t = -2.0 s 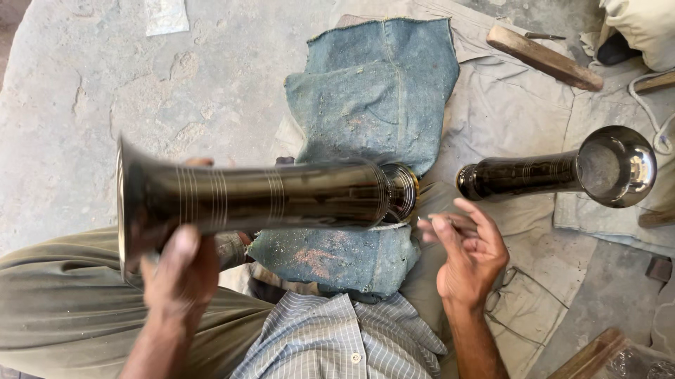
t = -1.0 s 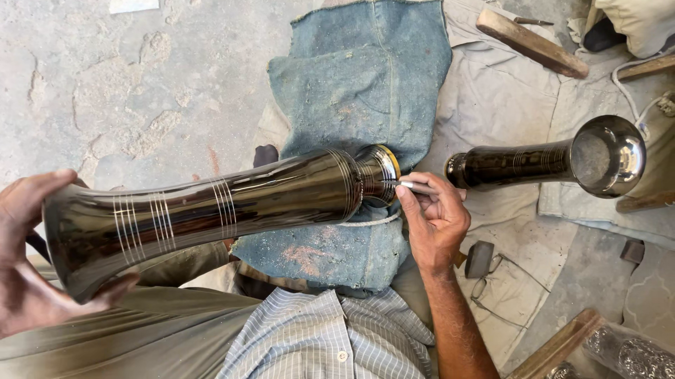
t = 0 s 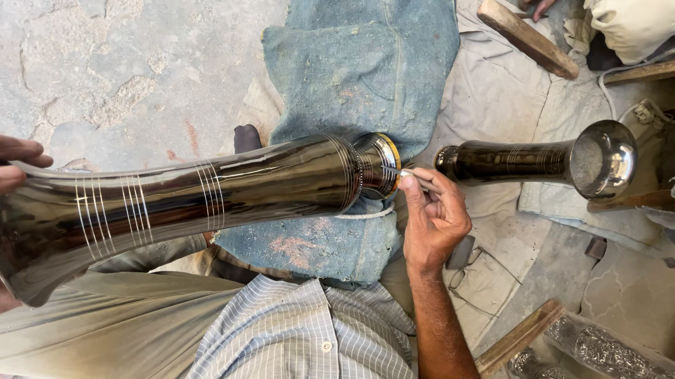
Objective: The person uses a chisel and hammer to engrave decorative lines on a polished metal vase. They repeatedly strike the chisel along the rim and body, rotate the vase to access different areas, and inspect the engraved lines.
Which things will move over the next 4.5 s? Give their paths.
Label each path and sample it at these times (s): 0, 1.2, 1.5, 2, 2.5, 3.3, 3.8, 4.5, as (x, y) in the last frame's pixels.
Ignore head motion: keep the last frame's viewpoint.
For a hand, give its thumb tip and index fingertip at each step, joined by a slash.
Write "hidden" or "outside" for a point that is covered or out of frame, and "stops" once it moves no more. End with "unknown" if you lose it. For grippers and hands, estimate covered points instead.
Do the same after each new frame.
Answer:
large dark metal vase: (206, 197) (199, 189) (194, 185) stops
thin metal engraving chisel: (416, 179) (402, 181) stops
left hand: (39, 185)/(53, 175) (80, 234)/(49, 138) (86, 245)/(47, 131) (87, 259)/(72, 152) (84, 245)/(40, 134) (87, 236)/(44, 140) (84, 252)/(41, 144) (86, 259)/(32, 142)
right hand: (409, 180)/(419, 170) (404, 183)/(411, 175) (404, 184)/(411, 177) stops

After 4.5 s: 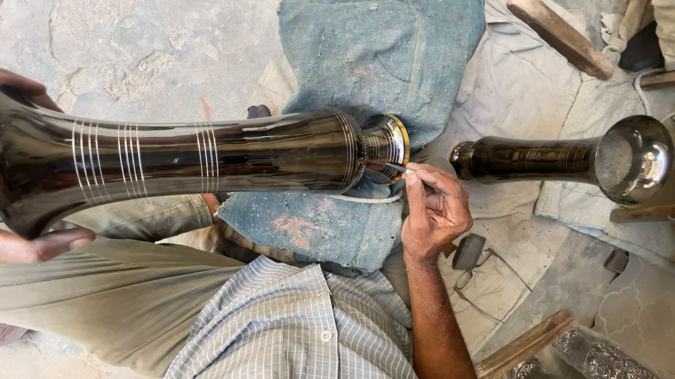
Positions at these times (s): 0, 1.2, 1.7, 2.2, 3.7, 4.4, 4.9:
large dark metal vase: (202, 158) (209, 158) (208, 160) (209, 153) (208, 139) stops
left hand: (94, 222)/(50, 103) (77, 175)/(62, 99) (94, 239)/(58, 89) (101, 226)/(57, 97) (67, 111)/(90, 140) (73, 100)/(95, 132) (88, 116)/(87, 124)

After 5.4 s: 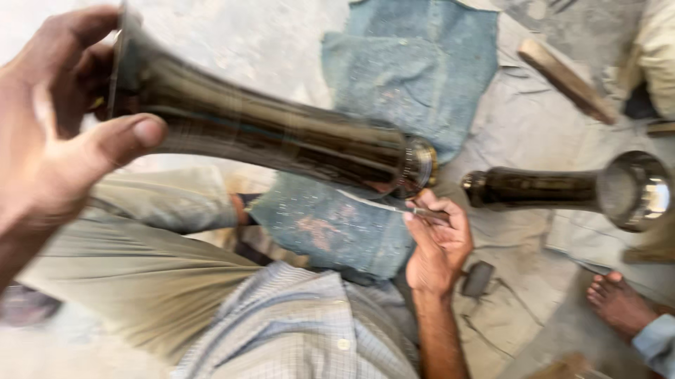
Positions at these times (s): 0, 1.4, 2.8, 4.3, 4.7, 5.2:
large dark metal vase: (264, 132) (152, 111) (156, 97) stops
smaller dark metal vase: (564, 189) (567, 178) (322, 166) (316, 165) stops
thin metal engraving chisel: (424, 213) hidden (494, 209) (473, 196) (470, 196) (465, 199)
left hand: (135, 132)/(107, 52) (152, 129)/(120, 39) (220, 188)/(226, 102) (210, 184)/(227, 105) (210, 176)/(227, 103) (211, 173)/(228, 94)
right hand: (407, 213)/(431, 197) (565, 146)/(673, 158) (497, 216)/(511, 202) (477, 201)/(488, 196) (475, 201)/(487, 194) (468, 204)/(478, 197)

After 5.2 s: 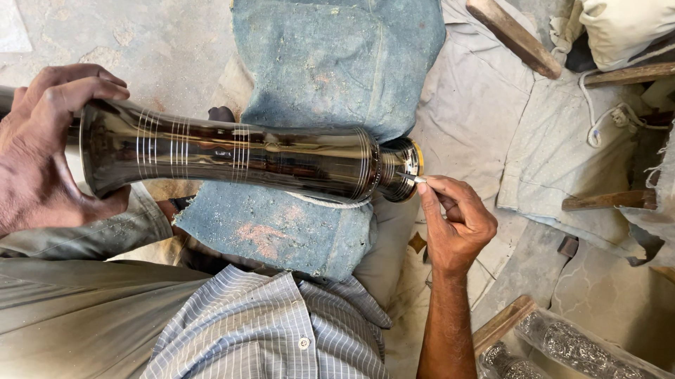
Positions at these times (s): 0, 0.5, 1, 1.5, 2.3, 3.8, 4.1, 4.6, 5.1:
left hand: (123, 185)/(115, 89) (117, 183)/(113, 74) (116, 187)/(120, 68) (110, 183)/(120, 66) (137, 205)/(104, 74) (126, 205)/(118, 86) (124, 176)/(119, 125) (137, 214)/(122, 95) (139, 215)/(130, 100)

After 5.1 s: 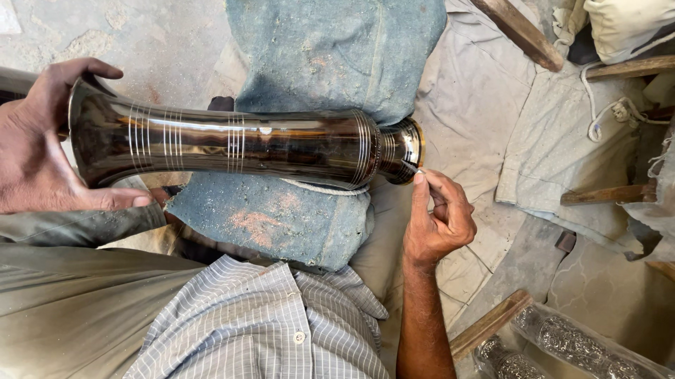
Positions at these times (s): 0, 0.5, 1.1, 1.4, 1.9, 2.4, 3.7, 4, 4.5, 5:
left hand: (131, 201)/(121, 83) (141, 185)/(125, 87) (143, 183)/(127, 88) (140, 185)/(128, 89) (137, 185)/(125, 87) (132, 149)/(119, 118) (142, 190)/(113, 84) (129, 175)/(118, 116) (135, 177)/(123, 114) (129, 147)/(130, 107)

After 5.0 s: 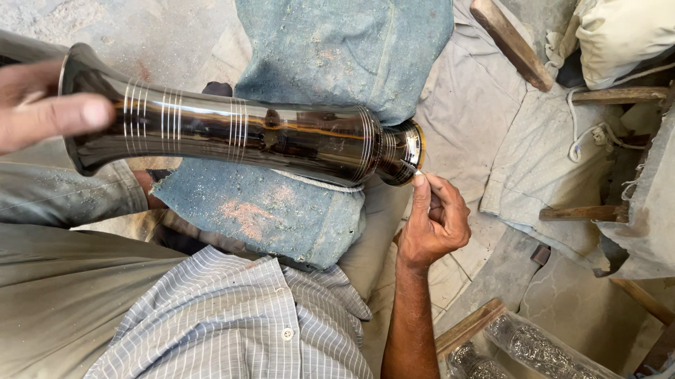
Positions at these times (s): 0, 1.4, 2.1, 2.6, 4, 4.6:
thin metal engraving chisel: (417, 171) (420, 162) (420, 168) (419, 172) (410, 178) (437, 193)
left hand: (114, 124)/(118, 82) (132, 149)/(130, 76) (128, 147)/(122, 80) (130, 119)/(131, 83) (114, 119)/(121, 103) (137, 131)/(119, 78)
right hand: (422, 179)/(430, 176) (422, 164)/(432, 161) (422, 171)/(434, 169) (425, 180)/(433, 175) (416, 184)/(422, 182) (446, 195)/(453, 193)

